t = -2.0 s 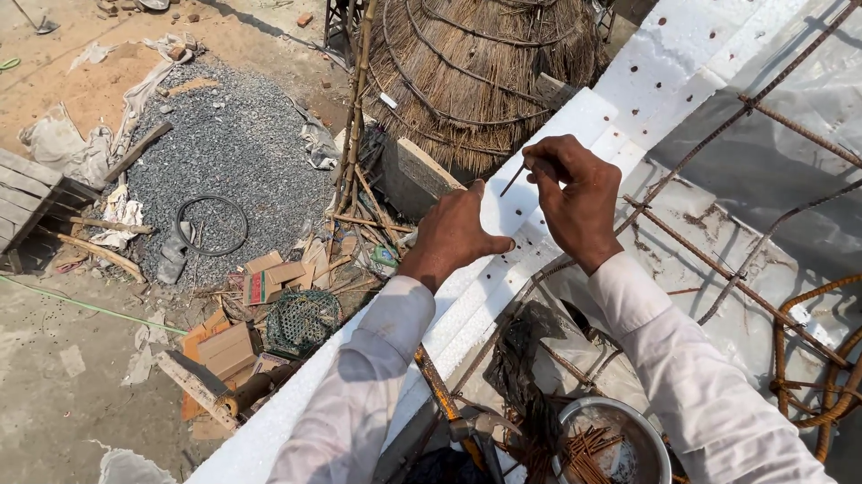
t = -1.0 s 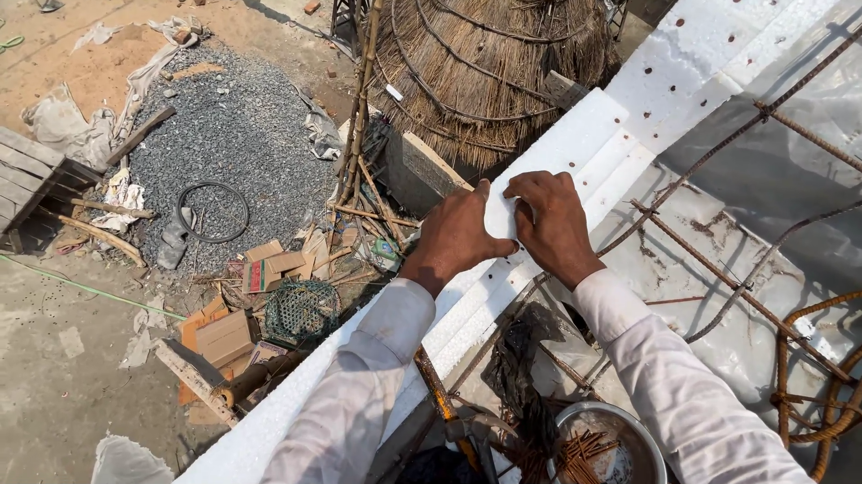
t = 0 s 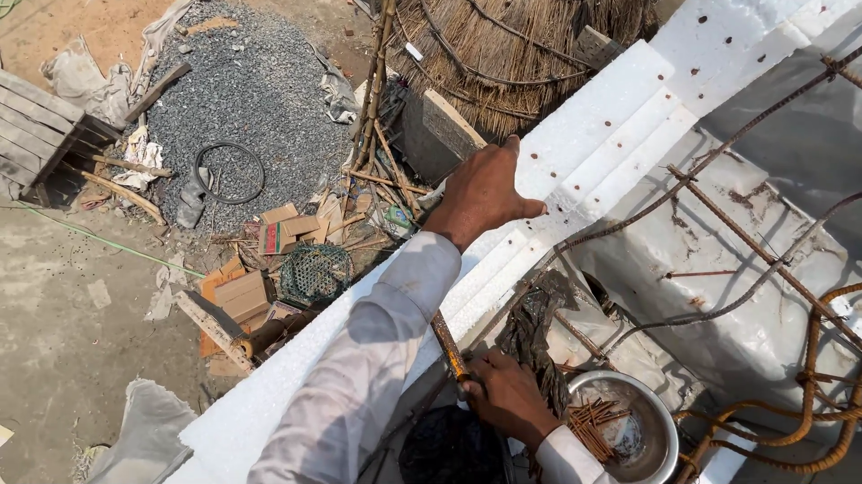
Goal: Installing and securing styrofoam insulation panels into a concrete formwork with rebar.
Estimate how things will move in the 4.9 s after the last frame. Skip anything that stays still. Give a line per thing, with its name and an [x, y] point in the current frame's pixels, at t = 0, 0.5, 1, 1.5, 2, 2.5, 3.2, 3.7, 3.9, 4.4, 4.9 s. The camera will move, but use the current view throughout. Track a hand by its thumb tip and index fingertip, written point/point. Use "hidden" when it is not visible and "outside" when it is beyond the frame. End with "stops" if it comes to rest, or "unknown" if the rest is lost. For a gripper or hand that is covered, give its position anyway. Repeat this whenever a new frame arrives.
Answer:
rusty saw blade with yellow handle: [453, 355] [457, 371] [432, 366] [429, 374] [437, 404] [543, 233] [547, 216] [546, 211] [544, 210] [560, 224] [546, 210]
crumpled black plastic bag: [528, 333] [586, 336] [603, 341] stops
left hand: [538, 221]/[507, 151] [540, 218]/[505, 143] [538, 219]/[506, 145] [538, 215]/[502, 137] [535, 221]/[499, 139] [518, 187]/[496, 150] [522, 189]/[499, 144] [522, 193]/[499, 150] [525, 191]/[501, 146] [516, 189]/[467, 171] [508, 190]/[471, 201]
right hand: [469, 390]/[471, 368] [527, 408]/[527, 369] [431, 427]/[443, 384] [447, 407]/[450, 377] [481, 420]/[472, 396] [569, 277]/[568, 267] [564, 239]/[565, 236] [568, 239]/[568, 235] [561, 234]/[558, 230] [603, 265]/[595, 254] [568, 240]/[559, 231]

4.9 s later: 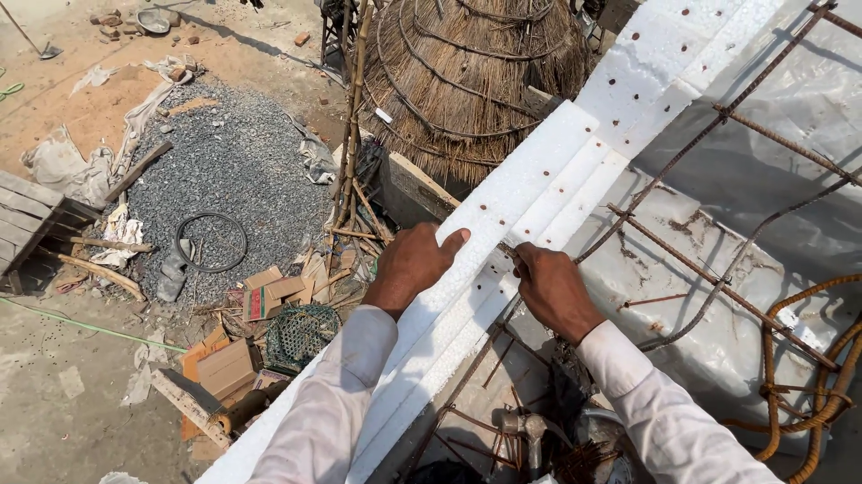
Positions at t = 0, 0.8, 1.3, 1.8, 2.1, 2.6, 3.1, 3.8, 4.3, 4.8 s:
rusty saw blade with yellow handle: [508, 250] [526, 260] [518, 254] [494, 258] [482, 235] [484, 247] [480, 231] [486, 227] [558, 234] [504, 394]
long white styrofoam strip: [290, 399] [294, 401] [294, 400] [269, 407] [307, 420] [321, 428] [324, 422] [342, 394] [311, 368] [311, 348]
left hand: [468, 236]/[437, 246] [470, 234]/[440, 247] [468, 238]/[436, 240] [426, 278]/[400, 283] [396, 325]/[372, 329] [400, 338]/[372, 328] [403, 338]/[375, 330] [415, 293]/[389, 308] [381, 257]/[347, 257] [383, 200]/[366, 202]
right hand: [530, 277]/[521, 269] [571, 301]/[562, 291] [541, 288]/[534, 268] [558, 307]/[549, 285] [536, 290]/[525, 272] [541, 288]/[536, 286] [533, 275]/[524, 269] [541, 267]/[533, 267] [577, 296]/[583, 303] [537, 439]/[546, 423]

